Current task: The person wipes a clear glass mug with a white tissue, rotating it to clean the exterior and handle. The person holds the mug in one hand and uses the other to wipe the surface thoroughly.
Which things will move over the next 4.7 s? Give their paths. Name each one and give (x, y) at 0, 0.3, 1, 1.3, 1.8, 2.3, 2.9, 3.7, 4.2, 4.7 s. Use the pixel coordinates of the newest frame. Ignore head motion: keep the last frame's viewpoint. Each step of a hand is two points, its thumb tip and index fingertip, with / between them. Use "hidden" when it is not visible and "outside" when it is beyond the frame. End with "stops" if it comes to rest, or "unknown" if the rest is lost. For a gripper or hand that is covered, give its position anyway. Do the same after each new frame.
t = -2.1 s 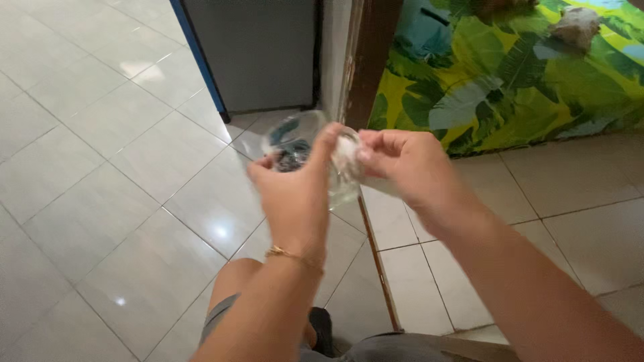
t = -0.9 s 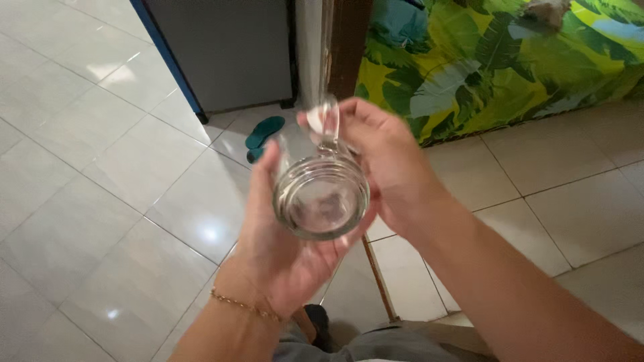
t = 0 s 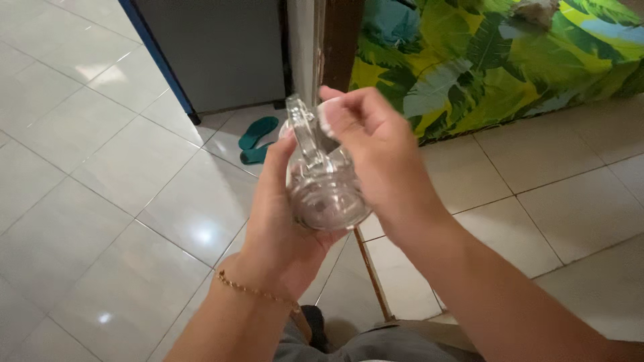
clear glass mug: (324, 173) (284, 157) (340, 169) (330, 161) (361, 177) (342, 131) (348, 152) (308, 152) (231, 109) (239, 132)
white tissue: (328, 116) (319, 114) (371, 79) (388, 63) (400, 68) (393, 49) (376, 119) (370, 146) (357, 111) (268, 139)
left hand: (287, 131)/(330, 135) (236, 108)/(301, 112) (302, 131)/(333, 143) (302, 162)/(344, 158) (338, 128)/(341, 165) (267, 102)/(340, 87) (342, 123)/(361, 126) (278, 119)/(316, 113) (298, 178)/(238, 81) (224, 90)/(275, 102)
right hand: (333, 105)/(323, 114) (318, 116)/(312, 118) (353, 83)/(364, 95) (366, 66)/(377, 96) (357, 53)/(391, 101) (411, 39)/(378, 62) (393, 121)/(367, 135) (378, 139)/(348, 140) (361, 99)/(347, 102) (283, 155)/(250, 120)

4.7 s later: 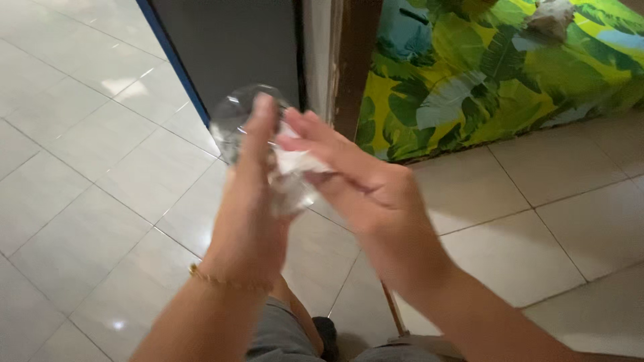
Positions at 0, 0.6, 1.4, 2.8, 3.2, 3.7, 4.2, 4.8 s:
clear glass mug: (268, 149) (305, 173) (282, 149) (306, 156) (308, 162) (305, 173) (341, 205) (323, 184)
white tissue: (298, 156) (297, 138) (395, 99) (316, 111) (323, 128) (325, 136) (363, 148) (360, 122)
left hand: (260, 114)/(298, 121) (272, 120)/(314, 123) (215, 111)/(288, 121) (283, 121)/(314, 129) (294, 124)/(327, 137) (273, 136)/(309, 137) (280, 175)/(343, 185) (300, 203)/(325, 194)
right hand: (312, 170)/(282, 139) (332, 136)/(318, 122) (412, 66)/(384, 68) (330, 109)/(308, 106) (336, 126)/(310, 131) (330, 140)/(309, 138) (373, 134)/(355, 153) (375, 101)/(347, 141)

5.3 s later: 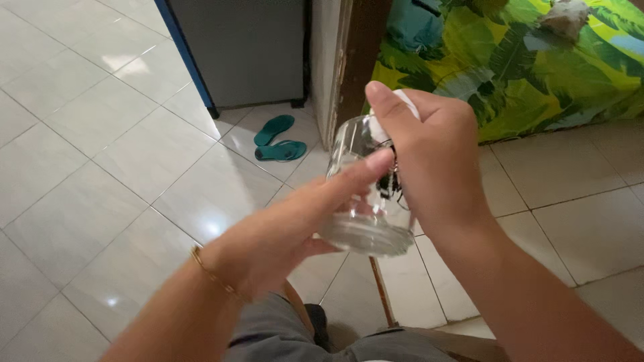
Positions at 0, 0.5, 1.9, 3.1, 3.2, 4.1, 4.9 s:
clear glass mug: (370, 187) (321, 150) (294, 146) (289, 79) (279, 73) (264, 128) (278, 135)
white tissue: (390, 115) (369, 95) (338, 112) (334, 169) (326, 161) (349, 136) (358, 143)
left hand: (368, 161)/(370, 213) (277, 109)/(352, 134) (317, 144)/(268, 140) (353, 96)/(256, 66) (322, 82)/(246, 66) (255, 110)/(263, 127) (261, 113)/(282, 130)
right hand: (380, 87)/(377, 139) (372, 94)/(337, 115) (346, 111)/(329, 94) (345, 153)/(329, 159) (351, 156)/(321, 162) (350, 114)/(332, 115) (364, 124)/(345, 124)

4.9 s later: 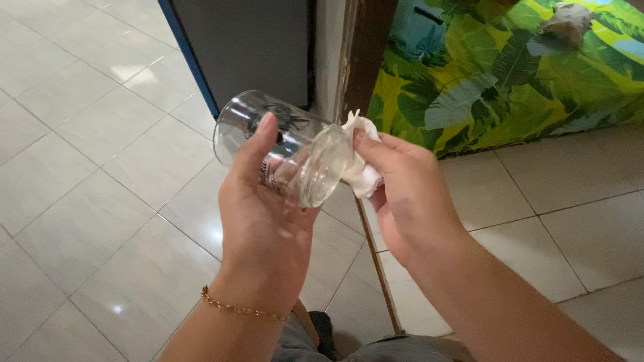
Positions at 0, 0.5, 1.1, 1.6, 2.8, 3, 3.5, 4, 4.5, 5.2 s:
clear glass mug: (284, 147) (257, 131) (257, 121) (293, 143) (314, 175) (289, 166) (333, 189) (286, 176) (314, 174) (330, 200)
white tissue: (360, 154) (302, 197) (326, 152) (362, 148) (339, 154) (337, 156) (329, 128) (277, 157) (346, 116) (358, 115)
left hand: (267, 128)/(287, 142) (249, 103)/(259, 119) (304, 130)/(229, 127) (318, 146)/(272, 130) (309, 168)/(292, 150) (277, 156)/(282, 169) (317, 155)/(337, 171) (261, 155)/(295, 148) (284, 135)/(323, 159) (303, 138)/(351, 166)
right hand: (366, 135)/(348, 135) (319, 187)/(312, 182) (349, 141)/(341, 150) (357, 129)/(353, 131) (346, 155)/(338, 147) (346, 162)/(340, 151) (334, 142)/(308, 116) (289, 164)/(257, 149) (347, 116)/(328, 116) (355, 100)/(329, 110)

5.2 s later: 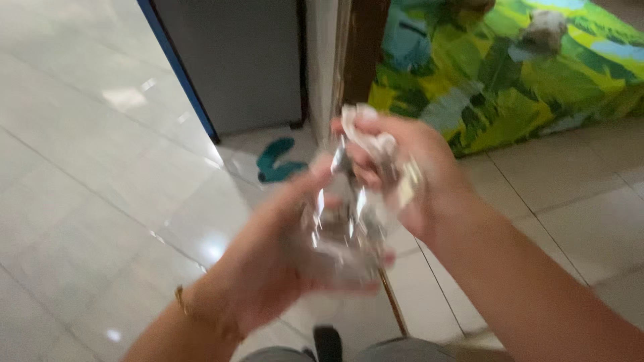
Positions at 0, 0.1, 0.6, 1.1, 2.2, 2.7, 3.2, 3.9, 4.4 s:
clear glass mug: (347, 216) (334, 196) (375, 251) (292, 248) (338, 250) (322, 251) (302, 242) (303, 240) (359, 242)
white tissue: (368, 133) (360, 123) (390, 139) (303, 185) (350, 215) (342, 216) (308, 218) (321, 205) (378, 186)
left hand: (323, 160)/(365, 181) (297, 149)/(365, 159) (350, 228)/(391, 234) (252, 225)/(288, 196) (309, 214)/(336, 206) (280, 220)/(316, 214) (276, 219)/(308, 201) (266, 232)/(299, 206) (305, 239)/(350, 216)
right hand: (366, 119)/(340, 129) (381, 116)/(354, 122) (390, 147)/(377, 145) (303, 184)/(281, 187) (356, 228)/(332, 210) (348, 232)/(323, 208) (331, 239)/(305, 204) (347, 222)/(320, 194) (405, 174)/(363, 176)

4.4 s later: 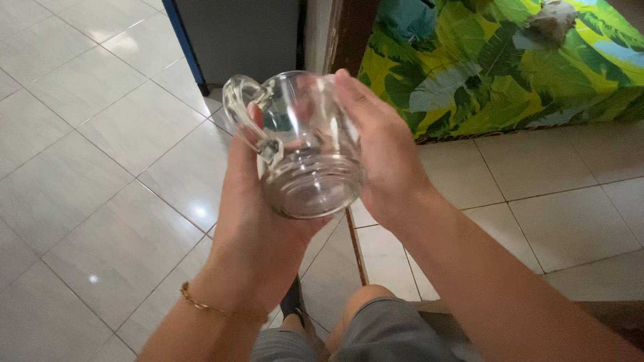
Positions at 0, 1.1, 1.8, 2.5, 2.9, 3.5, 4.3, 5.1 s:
clear glass mug: (305, 146) (348, 169) (283, 148) (313, 151) (262, 156) (302, 142) (290, 145) (295, 162)
white tissue: (327, 93) (404, 93) (292, 87) (337, 140) (314, 184) (335, 101) (315, 106) (323, 128)
left hand: (249, 127)/(302, 127) (308, 133)/(344, 159) (250, 103)/(302, 119) (294, 134)/(319, 138) (262, 128)/(270, 158) (320, 121)/(285, 134) (304, 128)/(271, 123) (293, 139)/(281, 157)
right hand: (351, 78)/(316, 84) (366, 70)/(364, 117) (294, 94)/(298, 74) (348, 113)/(328, 126) (323, 153)/(307, 172) (341, 100)/(324, 125) (338, 110)/(318, 127) (344, 112)/(312, 138)

